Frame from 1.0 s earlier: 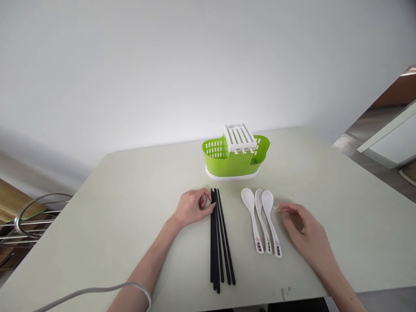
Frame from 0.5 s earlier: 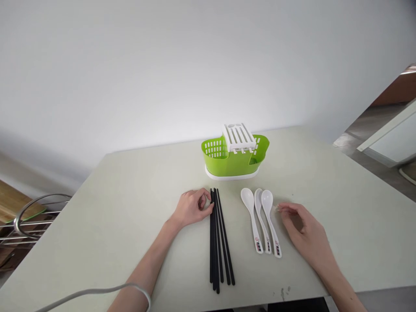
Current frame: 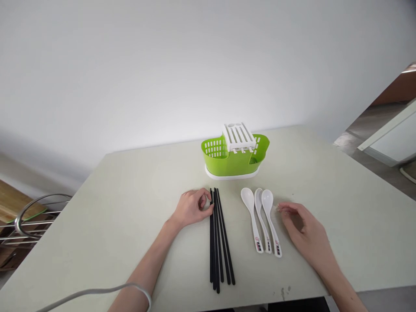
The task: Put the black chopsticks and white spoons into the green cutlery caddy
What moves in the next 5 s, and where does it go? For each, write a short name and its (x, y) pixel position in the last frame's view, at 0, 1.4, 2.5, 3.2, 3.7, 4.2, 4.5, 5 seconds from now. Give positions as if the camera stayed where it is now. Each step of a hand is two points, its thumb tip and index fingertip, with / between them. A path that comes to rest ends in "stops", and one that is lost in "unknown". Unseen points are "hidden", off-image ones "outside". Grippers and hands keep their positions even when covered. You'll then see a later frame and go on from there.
pair of black chopsticks: (212, 237) (201, 229) (199, 191) (233, 199) (240, 195) (244, 197) (244, 198) (241, 195)
left hand: (209, 206)/(209, 202) (208, 205)/(208, 194) (189, 201)/(191, 206) (231, 180)/(225, 178) (231, 178)/(227, 178) (239, 184)/(235, 183) stops
right hand: (284, 214)/(280, 209) (283, 214)/(279, 208) (282, 212)/(276, 208) (288, 212)/(282, 208) (271, 235)/(268, 228) (269, 233)/(265, 235) (268, 234)/(265, 238) (270, 230)/(275, 246)

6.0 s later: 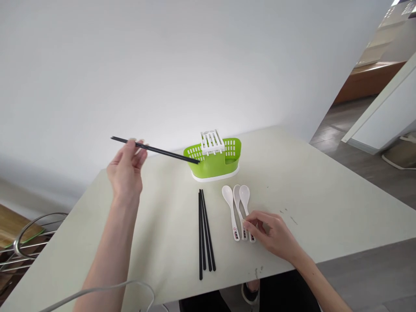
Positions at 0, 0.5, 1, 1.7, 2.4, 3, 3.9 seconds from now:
pair of black chopsticks: (155, 150) (175, 143) (186, 146) (187, 149) stops
pair of black chopsticks: (202, 234) (202, 234) (202, 234) (202, 234) (202, 234) (200, 233) (171, 204)
left hand: (135, 141)/(137, 143) (165, 129)/(165, 133) (182, 136)/(181, 138) (178, 141)/(179, 146) (200, 208)/(195, 203) (201, 214)/(196, 211) (172, 207)/(172, 213)
right hand: (246, 222)/(247, 231) (251, 218)/(253, 228) (250, 219)/(252, 229) (250, 219)/(252, 229) (251, 215)/(252, 223) stops

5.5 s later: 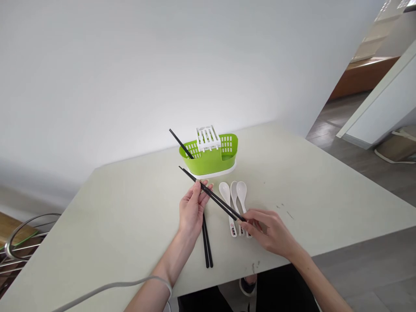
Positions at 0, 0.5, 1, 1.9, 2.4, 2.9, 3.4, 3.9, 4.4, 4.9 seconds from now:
pair of black chopsticks: (211, 194) (214, 196) (213, 195) (216, 196) (216, 190) (213, 195) (154, 159) (147, 133) (172, 142) (179, 146)
left hand: (199, 182)/(203, 182) (203, 184)/(207, 184) (201, 184)/(206, 183) (205, 184)/(210, 185) (208, 181)/(211, 182) (195, 177)/(198, 179) (130, 146)/(136, 149) (128, 117)/(136, 124) (163, 129)/(165, 135) (173, 136)/(174, 141)
right hand: (242, 223)/(243, 228) (242, 226)/(247, 233) (244, 222)/(244, 230) (248, 220)/(248, 233) (244, 219)/(256, 232) (243, 222)/(255, 235) (245, 222)/(247, 230) stops

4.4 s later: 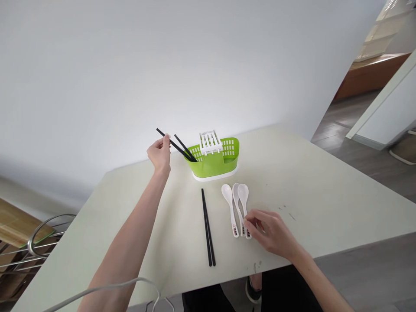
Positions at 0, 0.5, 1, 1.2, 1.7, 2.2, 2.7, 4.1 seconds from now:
pair of black chopsticks: (177, 146) (184, 150) stops
pair of black chopsticks: (207, 227) (207, 227) (207, 227) (207, 227) (207, 227) (208, 227) (202, 208) (219, 191)
left hand: (168, 135)/(171, 140) (178, 140)/(179, 146) (182, 141)/(181, 146) (184, 143)/(183, 148) (182, 159)/(180, 165) (211, 212)/(202, 214) (198, 214)/(198, 220) (219, 188)/(219, 191)

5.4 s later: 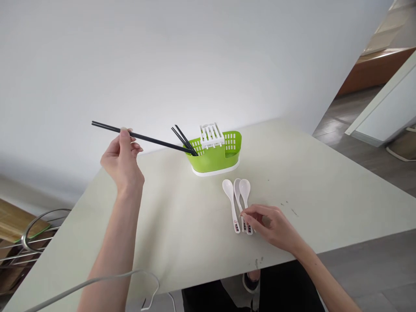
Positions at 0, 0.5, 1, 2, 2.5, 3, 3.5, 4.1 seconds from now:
pair of black chopsticks: (143, 138) (169, 137) (182, 143) stops
white soup spoon: (246, 205) (246, 205) (246, 205) (246, 205) (246, 205) (246, 205) (246, 207) (210, 138)
left hand: (129, 128)/(137, 136) (161, 129)/(163, 134) (178, 138)/(178, 143) (180, 160)/(187, 169) (188, 166)/(193, 176) (192, 170)/(195, 180) stops
right hand: (245, 215)/(243, 222) (246, 216)/(243, 223) (245, 216)/(243, 223) (249, 207)/(248, 216) (253, 200)/(252, 199) (249, 190)/(250, 188) (245, 181)/(252, 192) (229, 123)/(235, 133)

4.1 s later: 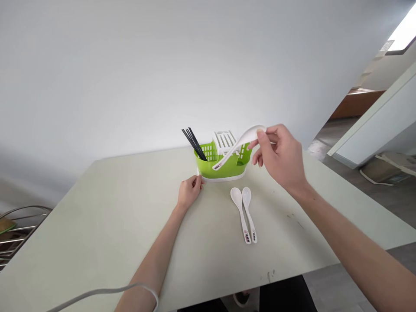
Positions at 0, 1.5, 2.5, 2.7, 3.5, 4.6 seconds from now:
white soup spoon: (239, 143) (197, 155) (194, 152) stops
white soup spoon: (248, 214) (248, 214) (248, 214) (248, 214) (253, 219) (201, 143)
right hand: (260, 131)/(259, 141) (202, 165)/(203, 168) (252, 195)/(250, 189) (250, 194)/(248, 188) (251, 192)/(247, 192) (214, 133)/(206, 133)

